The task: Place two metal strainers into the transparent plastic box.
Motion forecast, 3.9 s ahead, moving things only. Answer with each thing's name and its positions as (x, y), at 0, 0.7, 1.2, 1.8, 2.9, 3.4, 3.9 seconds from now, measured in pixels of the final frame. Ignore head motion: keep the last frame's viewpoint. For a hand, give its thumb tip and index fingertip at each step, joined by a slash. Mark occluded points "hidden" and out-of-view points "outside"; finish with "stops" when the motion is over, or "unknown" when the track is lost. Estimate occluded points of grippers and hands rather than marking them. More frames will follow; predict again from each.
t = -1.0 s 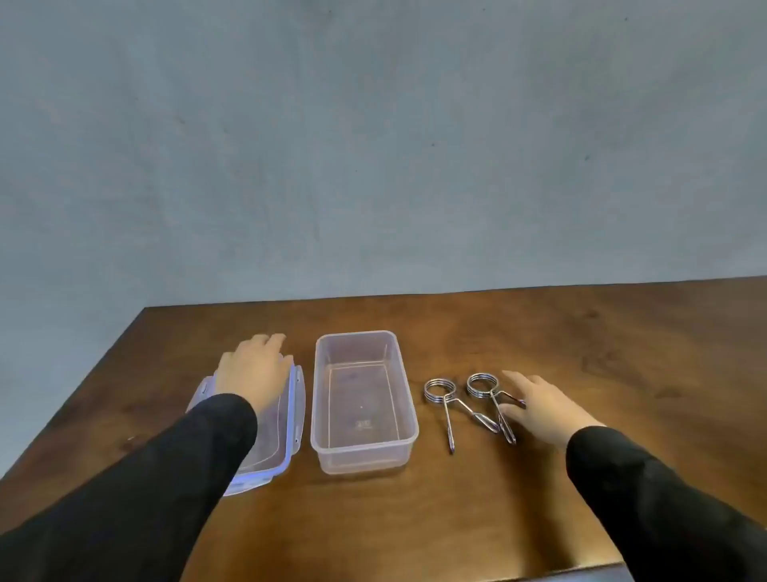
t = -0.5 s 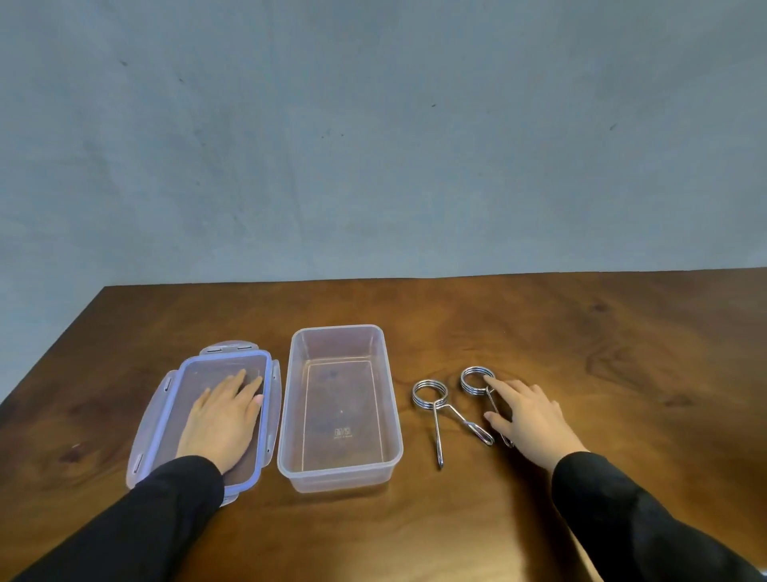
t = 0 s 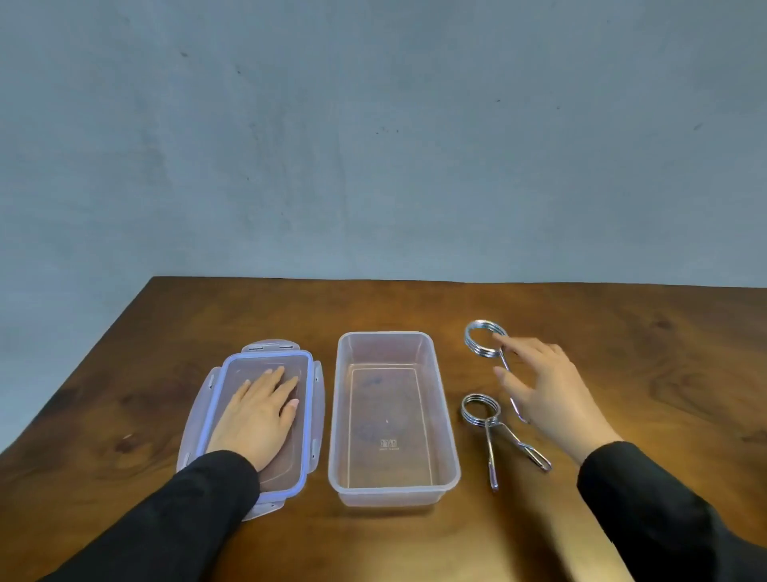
metal coil strainer with two handles: (501, 356) (375, 387) (380, 396) stops
metal coil strainer with two handles: (495, 427) (495, 427) (495, 427) (499, 425) (371, 385) (375, 388) (380, 384)
right hand: (497, 368)/(494, 336) (367, 396)/(370, 373) (424, 359)/(431, 337) (493, 441)/(496, 400) (372, 393)/(367, 362) (364, 404)/(367, 361) (382, 369)/(388, 340)

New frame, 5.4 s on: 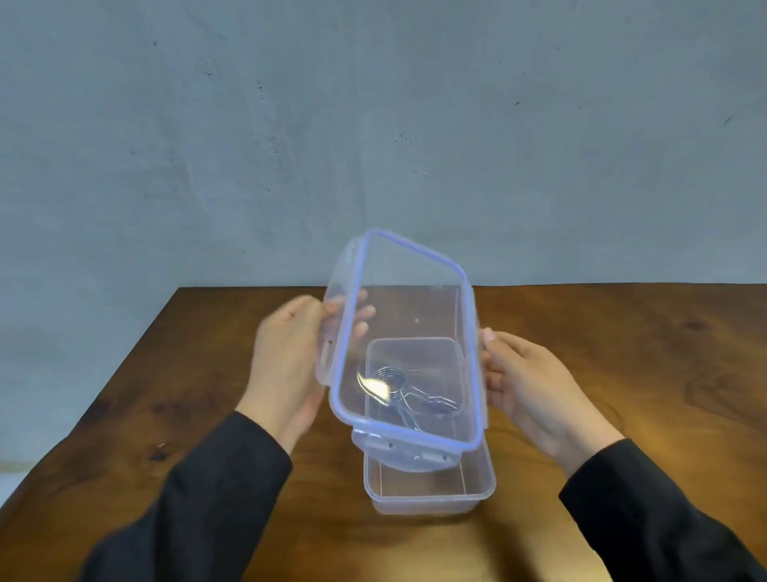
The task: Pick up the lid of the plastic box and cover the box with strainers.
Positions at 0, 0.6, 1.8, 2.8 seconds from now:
clear plastic lid with blue rim: (405, 346) (425, 414) stops
left hand: (326, 313)/(339, 304) (358, 392)/(345, 426) (380, 408)/(369, 376) (434, 509)/(431, 443)
right hand: (483, 332)/(456, 342) (484, 382)/(479, 395) (475, 396)/(452, 385) (404, 344)/(408, 336)

